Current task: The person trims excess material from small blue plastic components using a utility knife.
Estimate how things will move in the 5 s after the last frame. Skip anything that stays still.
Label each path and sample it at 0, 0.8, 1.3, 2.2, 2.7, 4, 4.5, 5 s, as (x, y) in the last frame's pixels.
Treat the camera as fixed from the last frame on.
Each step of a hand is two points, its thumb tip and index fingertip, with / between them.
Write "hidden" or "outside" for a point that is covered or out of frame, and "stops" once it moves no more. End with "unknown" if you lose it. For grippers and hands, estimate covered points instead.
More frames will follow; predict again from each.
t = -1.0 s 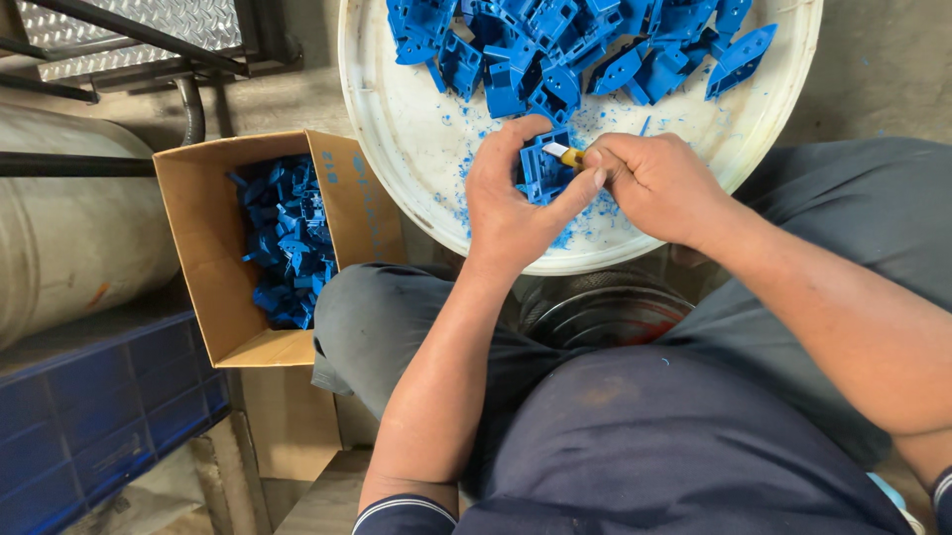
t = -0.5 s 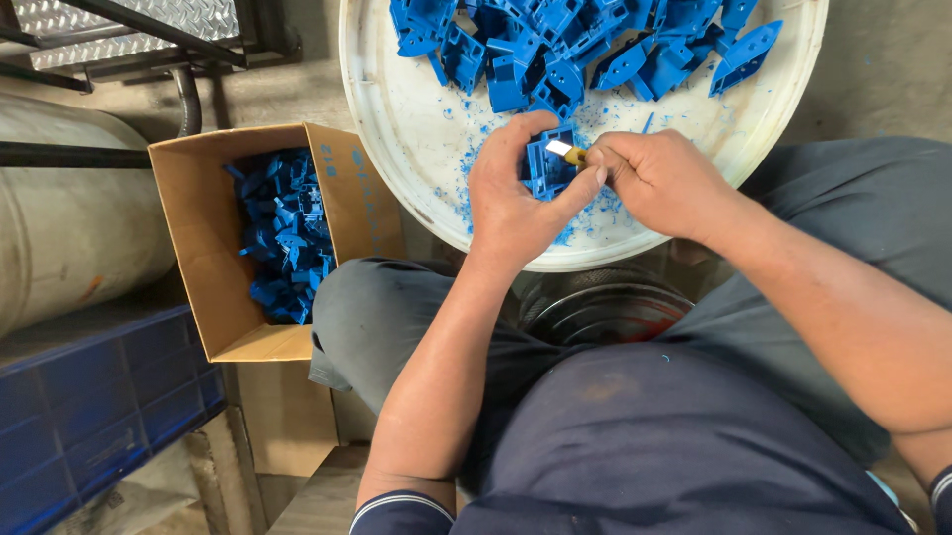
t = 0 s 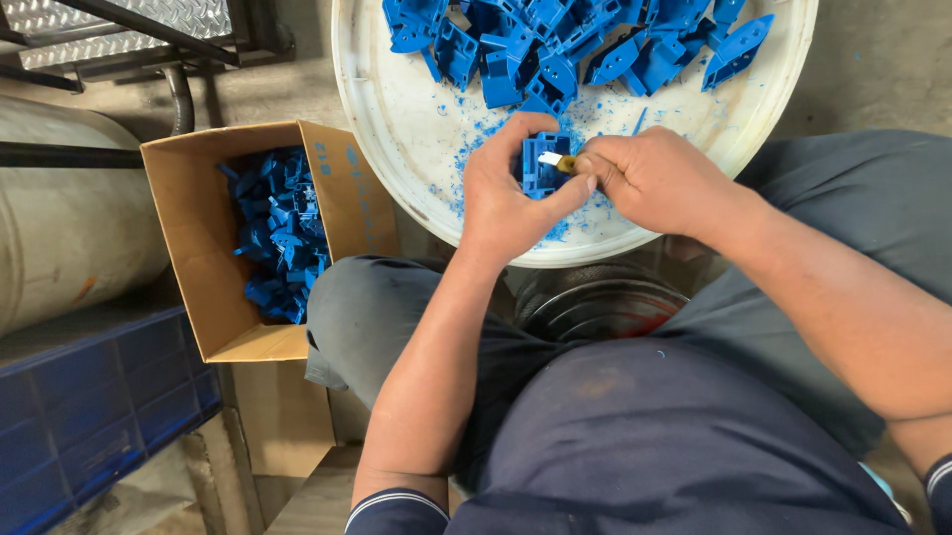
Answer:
yellow utility knife: (571, 163) (567, 162) (583, 142) (580, 146) (579, 159) (585, 169) (583, 177) (576, 170)
left hand: (589, 175)/(553, 131) (590, 173)/(553, 132) (590, 171)/(549, 128) (587, 175)/(542, 120) (592, 183)/(550, 128) (572, 202)/(556, 139) (580, 212)/(562, 148) (587, 194)/(559, 142)
right hand: (586, 161)/(584, 168) (588, 166)/(583, 167) (586, 158)/(594, 151) (588, 160)/(583, 148) (599, 168)/(581, 146) (592, 182)/(589, 161) (581, 196)/(588, 167) (586, 184)/(584, 159)

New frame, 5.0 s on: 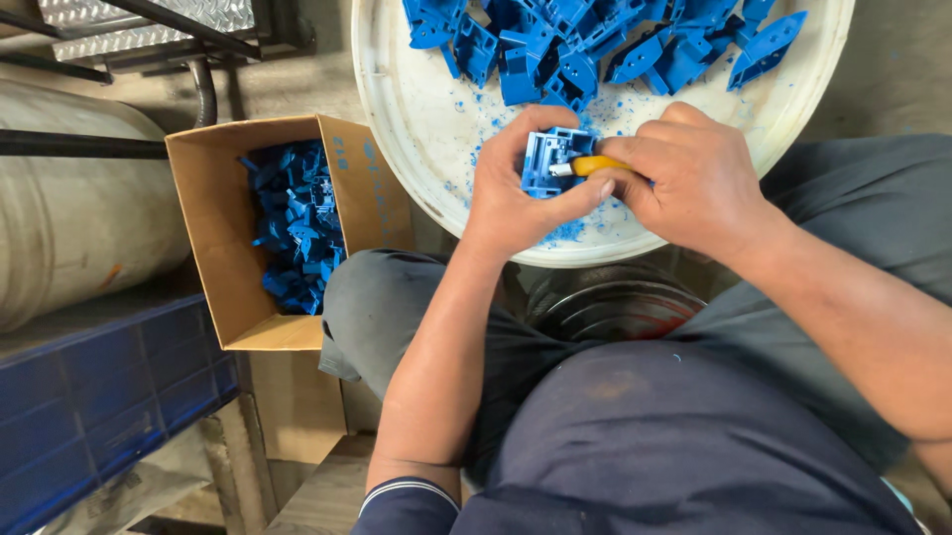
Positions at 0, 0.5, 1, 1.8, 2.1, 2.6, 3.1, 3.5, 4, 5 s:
blue plastic housing: (556, 160) (559, 164) (561, 164) (561, 163) (561, 163) (560, 163) (560, 156) (590, 149) (618, 123) (630, 119)
yellow utility knife: (597, 165) (595, 178) (593, 165) (596, 165) (608, 168) (609, 166) (630, 124) (623, 148) (665, 80) (681, 85)
left hand: (608, 190)/(579, 136) (605, 206)/(583, 140) (613, 204)/(585, 139) (611, 211)/(584, 138) (609, 209)/(584, 138) (607, 211)/(584, 142) (610, 206)/(578, 121) (603, 174)/(585, 98) (635, 163)/(607, 120) (582, 115)/(597, 113)
right hand: (606, 179)/(605, 153) (606, 182)/(616, 181) (601, 166)/(619, 165) (607, 170)/(623, 167) (605, 183)/(616, 165) (607, 190)/(614, 155) (642, 132)/(626, 137) (595, 173)/(613, 121) (643, 104)/(636, 94) (626, 111)/(666, 84)

